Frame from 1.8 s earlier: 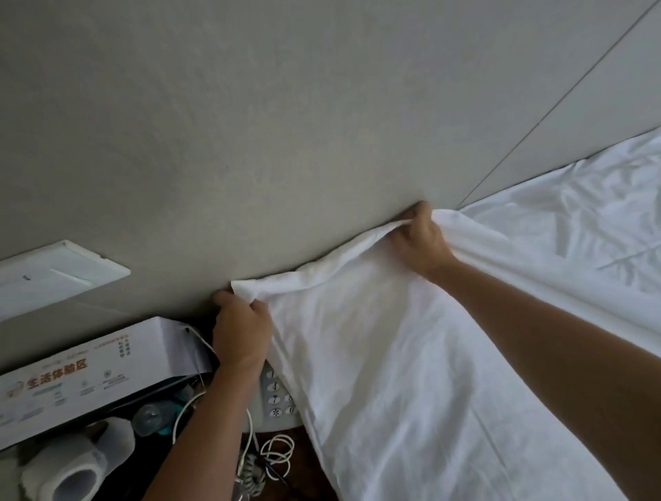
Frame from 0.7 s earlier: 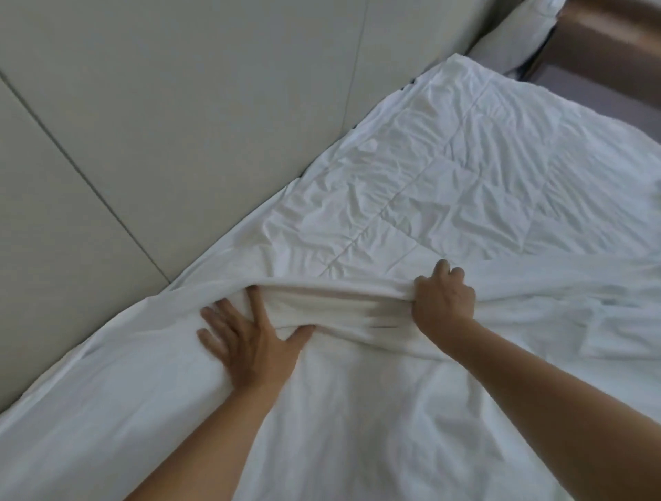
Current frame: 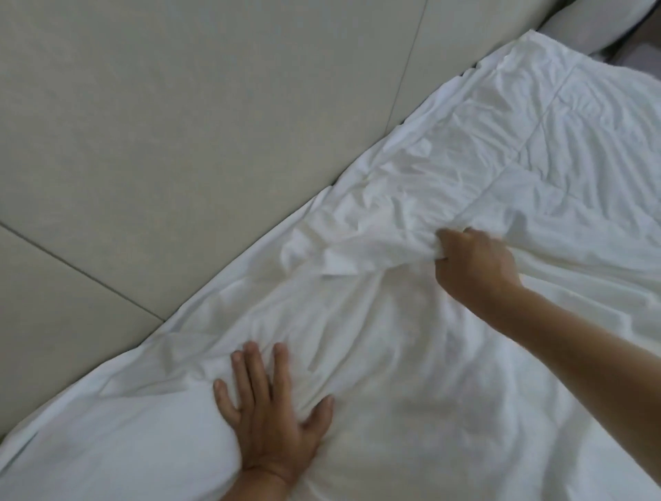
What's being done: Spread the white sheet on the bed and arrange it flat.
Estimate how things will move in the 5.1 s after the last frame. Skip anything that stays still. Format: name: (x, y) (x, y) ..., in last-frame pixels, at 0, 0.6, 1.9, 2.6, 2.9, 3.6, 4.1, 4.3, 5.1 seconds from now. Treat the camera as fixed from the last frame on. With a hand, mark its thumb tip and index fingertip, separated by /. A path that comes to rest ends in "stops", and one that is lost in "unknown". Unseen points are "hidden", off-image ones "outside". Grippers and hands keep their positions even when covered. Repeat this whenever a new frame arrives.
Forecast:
white bed sheet: (423, 393) (489, 493) (455, 291) (493, 296) (514, 277) (489, 253) (590, 256) (635, 254) outside
left hand: (326, 395)/(276, 345) (317, 394)/(266, 365) (300, 267)/(280, 283) (407, 253)/(412, 226) (403, 254)/(408, 226) (399, 252)/(403, 221) (402, 245)/(396, 226) (475, 170)/(458, 178) (630, 106)/(638, 72)
right hand: (451, 260)/(442, 258) (474, 377)/(491, 333) (428, 174)/(435, 135) (486, 152)/(491, 156) (500, 175)/(499, 168) (463, 136)/(476, 129) (625, 314)/(639, 295) (620, 322)/(634, 299) (607, 321)/(637, 293)

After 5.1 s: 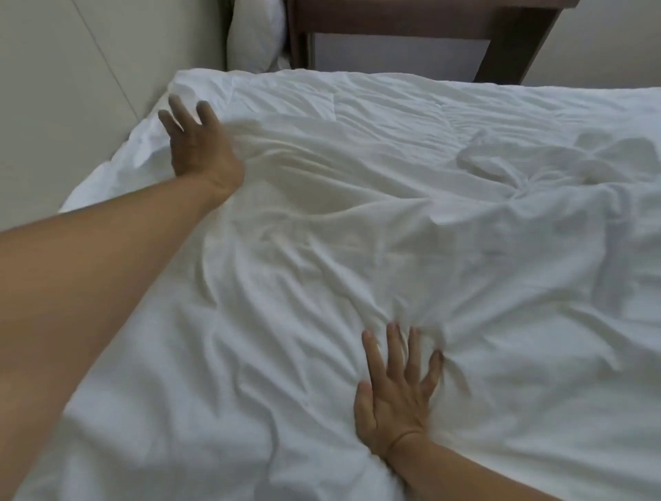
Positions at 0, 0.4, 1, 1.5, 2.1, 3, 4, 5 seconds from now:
white bed sheet: (434, 289) (484, 381) (534, 327) stops
left hand: (227, 154)/(207, 116) (337, 439)/(333, 387) unknown

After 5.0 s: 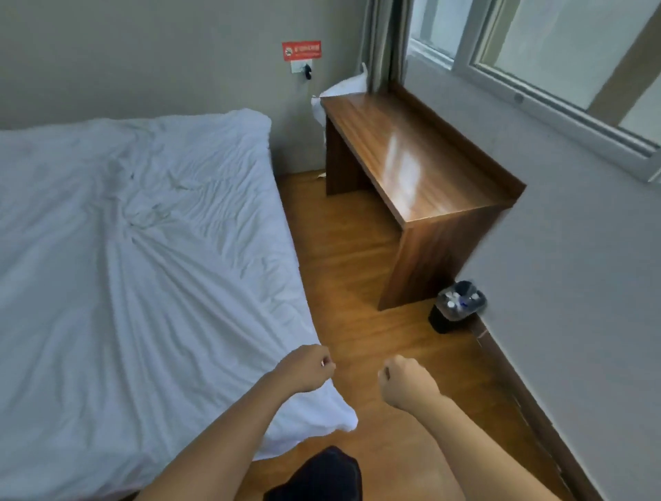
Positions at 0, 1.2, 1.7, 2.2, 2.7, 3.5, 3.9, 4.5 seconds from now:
white bed sheet: (93, 300) (93, 300) (93, 300) (73, 264) (128, 249) (158, 216) (166, 260) (179, 258)
left hand: (331, 363)/(328, 371) (272, 210)/(273, 219) (213, 199)/(215, 201) (169, 212)/(162, 220) (216, 188)/(217, 186) (250, 178)/(247, 177) (262, 234)/(269, 239) (267, 232)/(251, 231)
right hand: (384, 370)/(394, 386) (291, 189)/(296, 188) (241, 171)/(247, 169) (207, 167)/(210, 170) (193, 181)/(194, 180) (236, 168)/(239, 171) (266, 195)/(259, 198) (268, 197)/(265, 196)

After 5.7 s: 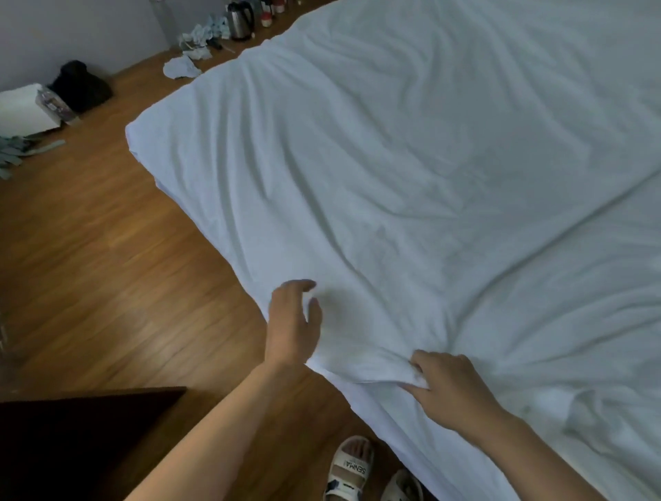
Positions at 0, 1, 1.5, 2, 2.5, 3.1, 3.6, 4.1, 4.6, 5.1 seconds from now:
white bed sheet: (454, 186) outside outside outside hidden hidden hidden hidden hidden outside
left hand: (313, 299)/(309, 284) outside outside outside outside outside outside outside outside outside
right hand: (395, 383)/(420, 382) outside outside outside outside unknown

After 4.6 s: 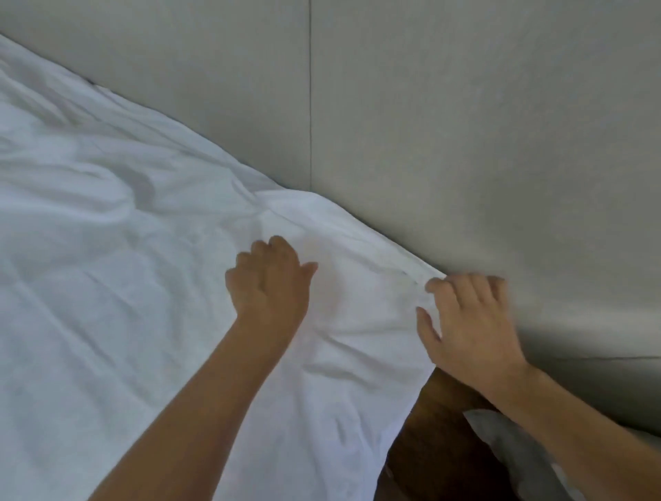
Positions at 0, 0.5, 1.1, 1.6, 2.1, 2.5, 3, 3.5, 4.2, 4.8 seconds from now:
white bed sheet: (145, 289) (144, 306) (158, 304) (162, 300) outside outside outside outside outside outside
left hand: (312, 261)/(280, 256) (302, 277)/(283, 285) (306, 263)/(306, 271) (354, 251)/(357, 255) (150, 203)/(104, 188) (50, 196)/(3, 195) (22, 222)/outside (20, 221)/outside outside outside
right hand: (430, 304)/(445, 292) (365, 305)/(386, 292) (384, 282)/(394, 286) (447, 270)/(444, 267) (271, 207)/(263, 209) (103, 163)/(138, 154) (51, 117)/(82, 136) (48, 46)/(69, 54) (129, 116)/(125, 104) outside

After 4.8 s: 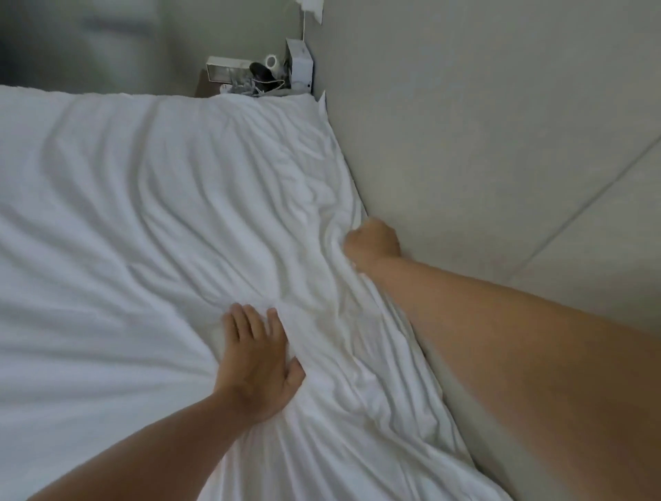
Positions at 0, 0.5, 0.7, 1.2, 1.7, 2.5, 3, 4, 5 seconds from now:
white bed sheet: (176, 279) (193, 252) (194, 252) (188, 249) (180, 310) outside outside hidden hidden
left hand: (293, 357)/(264, 313) (280, 364)/(267, 311) (282, 361)/(268, 311) (282, 358)/(268, 310) (280, 355)/(266, 304) outside unknown
right hand: (354, 245)/(354, 249) (367, 214)/(377, 196) (343, 244)/(358, 207) (320, 257)/(330, 232) (307, 439)/(316, 384) outside unknown

